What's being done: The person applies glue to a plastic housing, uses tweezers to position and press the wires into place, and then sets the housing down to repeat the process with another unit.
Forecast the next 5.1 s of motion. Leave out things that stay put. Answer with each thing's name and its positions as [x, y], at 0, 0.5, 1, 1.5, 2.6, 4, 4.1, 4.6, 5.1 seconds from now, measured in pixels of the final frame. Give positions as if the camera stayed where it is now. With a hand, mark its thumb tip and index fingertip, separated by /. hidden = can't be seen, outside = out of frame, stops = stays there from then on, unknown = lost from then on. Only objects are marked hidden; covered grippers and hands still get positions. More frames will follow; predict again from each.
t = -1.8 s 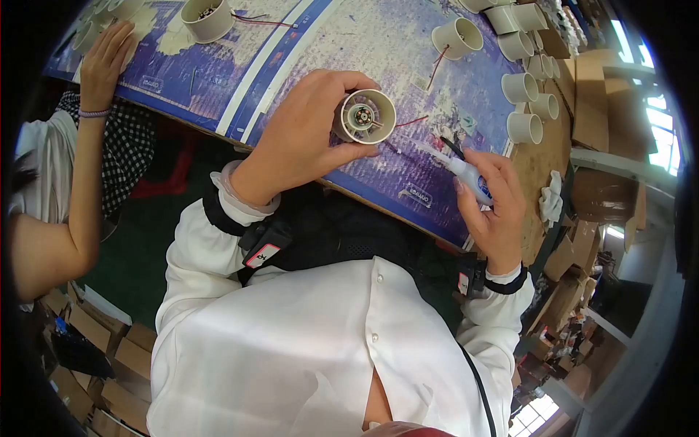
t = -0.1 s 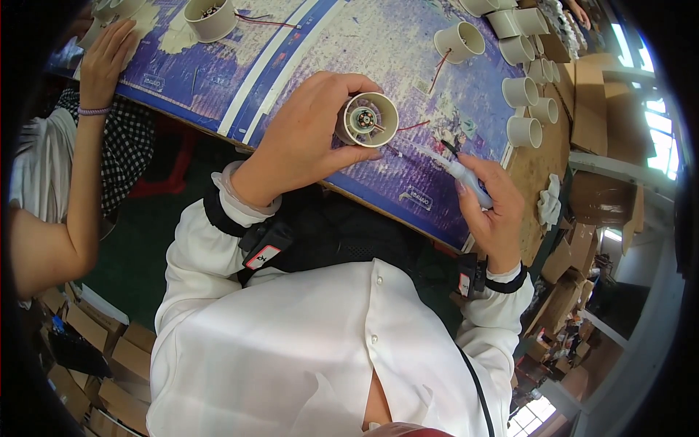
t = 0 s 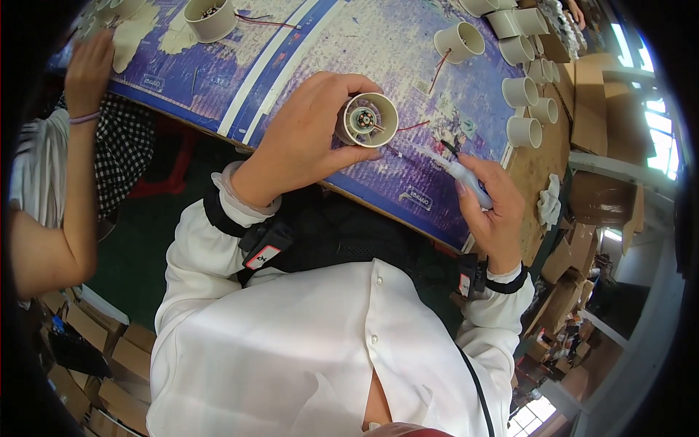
cream plastic housing with wires: [369, 119] [369, 120] [370, 120] [370, 121] hidden [356, 103] [356, 103] [365, 114] [368, 118]

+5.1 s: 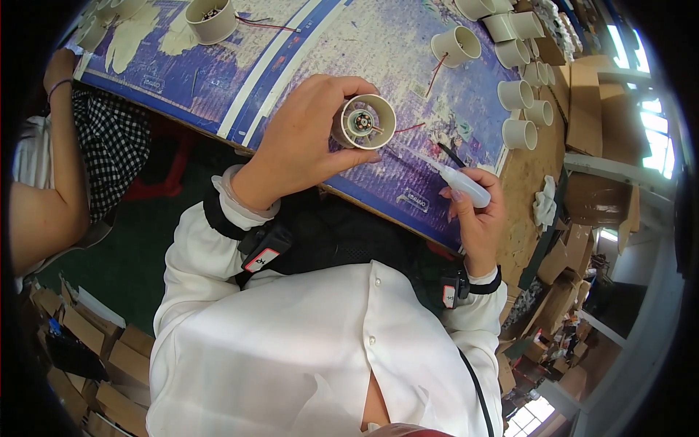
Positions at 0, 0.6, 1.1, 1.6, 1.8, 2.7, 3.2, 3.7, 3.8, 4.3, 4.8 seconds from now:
cream plastic housing with wires: [366, 121] [365, 120] [365, 121] [365, 122] [353, 111] [297, 67] [249, 39] stops
cream plastic housing with wires: [457, 46] [457, 46] [457, 46] [457, 46] [457, 46] [457, 46] [457, 46] [448, 45] [437, 44] [362, 112] [370, 127]
white glue bottle with long nozzle: [465, 186] [463, 195] [464, 196] [464, 195] [464, 196] [494, 188] [498, 189] [471, 183] [459, 175] [461, 157] [478, 170]
right hand: [455, 188]/[462, 171] [447, 197]/[464, 181] [449, 197]/[464, 184] [451, 197]/[465, 184] [451, 197]/[465, 184] [496, 199]/[492, 175] [491, 199]/[492, 175] [458, 188]/[468, 176] [449, 181]/[460, 169] [450, 167]/[468, 152] [452, 205]/[467, 195]

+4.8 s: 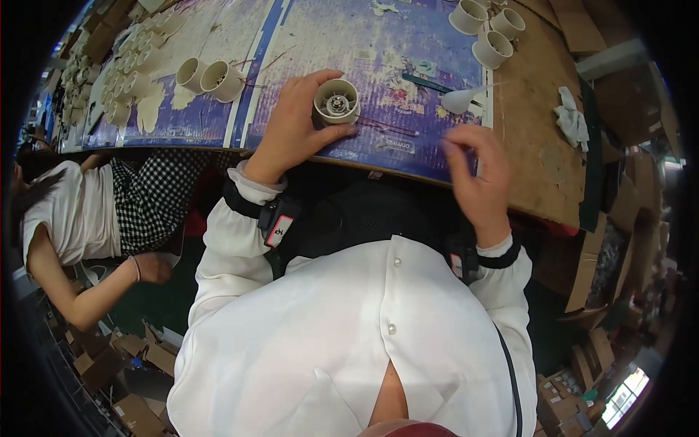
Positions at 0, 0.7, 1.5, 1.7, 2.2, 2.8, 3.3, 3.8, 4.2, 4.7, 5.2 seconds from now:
cream plastic housing with wires: [336, 103] [345, 111] [353, 125] [350, 121] [352, 108] [353, 98] [351, 107] [359, 115] [358, 118] [352, 110] [346, 106]
left hand: [350, 128]/[339, 75] [359, 134]/[346, 88] [359, 138]/[352, 95] [358, 137]/[353, 93] [365, 136]/[357, 84] [346, 77]/[361, 95] [351, 117]/[354, 83] [361, 144]/[360, 107] [361, 143]/[356, 114] [361, 135]/[353, 101] [359, 132]/[348, 93]
right hand: [448, 143]/[456, 126] [389, 133]/[388, 128] [381, 131]/[378, 121] [380, 130]/[377, 120] [384, 126]/[382, 118] [381, 112]/[378, 104] [386, 123]/[384, 113] [391, 124]/[390, 113] [388, 126]/[388, 117] [380, 125]/[381, 117] [381, 123]/[380, 115]

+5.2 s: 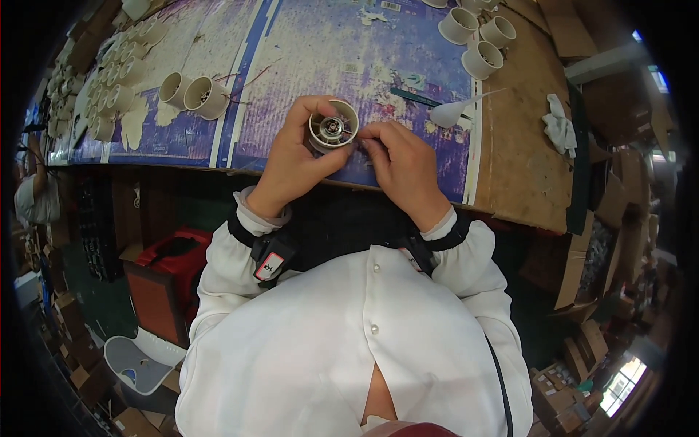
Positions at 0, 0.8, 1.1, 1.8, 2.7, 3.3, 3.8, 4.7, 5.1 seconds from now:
cream plastic housing with wires: [333, 125] [338, 130] [339, 127] [319, 124] [319, 119] [329, 122] [324, 119] [325, 125] [329, 125]
dark tweezers: [417, 98] [417, 98] [417, 98] [417, 98] [473, 115] [398, 152] [382, 152] [438, 113] [401, 117]
left hand: [346, 150]/[336, 112] [345, 149]/[340, 99] [346, 151]/[343, 102] [332, 143]/[324, 94] [334, 140]/[325, 91] [343, 146]/[334, 89] [342, 148]/[332, 88] [339, 138]/[325, 99] [341, 139]/[330, 100]
right hand: [369, 140]/[368, 133] [367, 141]/[366, 133] [369, 141]/[369, 134] [425, 157]/[423, 148] [488, 137]/[486, 122] [396, 156]/[402, 143] [373, 150]/[379, 145] [404, 137]/[399, 134] [370, 126]/[363, 113]

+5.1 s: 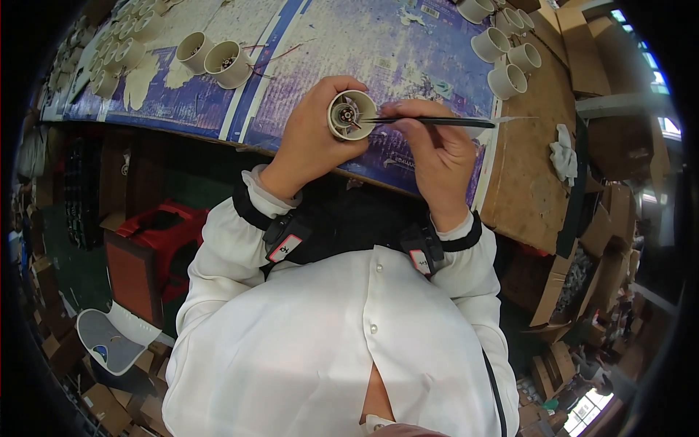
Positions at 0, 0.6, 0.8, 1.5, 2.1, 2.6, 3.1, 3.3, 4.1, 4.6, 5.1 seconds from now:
cream plastic housing with wires: [352, 115] [353, 113] [353, 113] [352, 111] [352, 110] [347, 108] [319, 95] [320, 94] [335, 106] [349, 111] [352, 111]
dark tweezers: [428, 120] [408, 107] [409, 106] [410, 108] [407, 110] [417, 113] [405, 121] [398, 125] [446, 114] [438, 142] [417, 109]
left hand: [361, 131]/[358, 90] [365, 132]/[360, 86] [366, 131]/[360, 88] [366, 130]/[356, 87] [367, 130]/[355, 87] [361, 127]/[352, 85] [350, 114]/[334, 72] [348, 114]/[334, 72] [354, 118]/[339, 78] [359, 126]/[353, 87] [366, 133]/[358, 89]
right hand: [402, 123]/[397, 109] [373, 114]/[376, 104] [374, 112]/[376, 102] [377, 111]/[377, 102] [378, 111]/[378, 102] [392, 110]/[389, 105] [388, 131]/[391, 117] [379, 143]/[384, 117] [417, 127]/[412, 117] [415, 145]/[414, 133] [382, 117]/[389, 106]

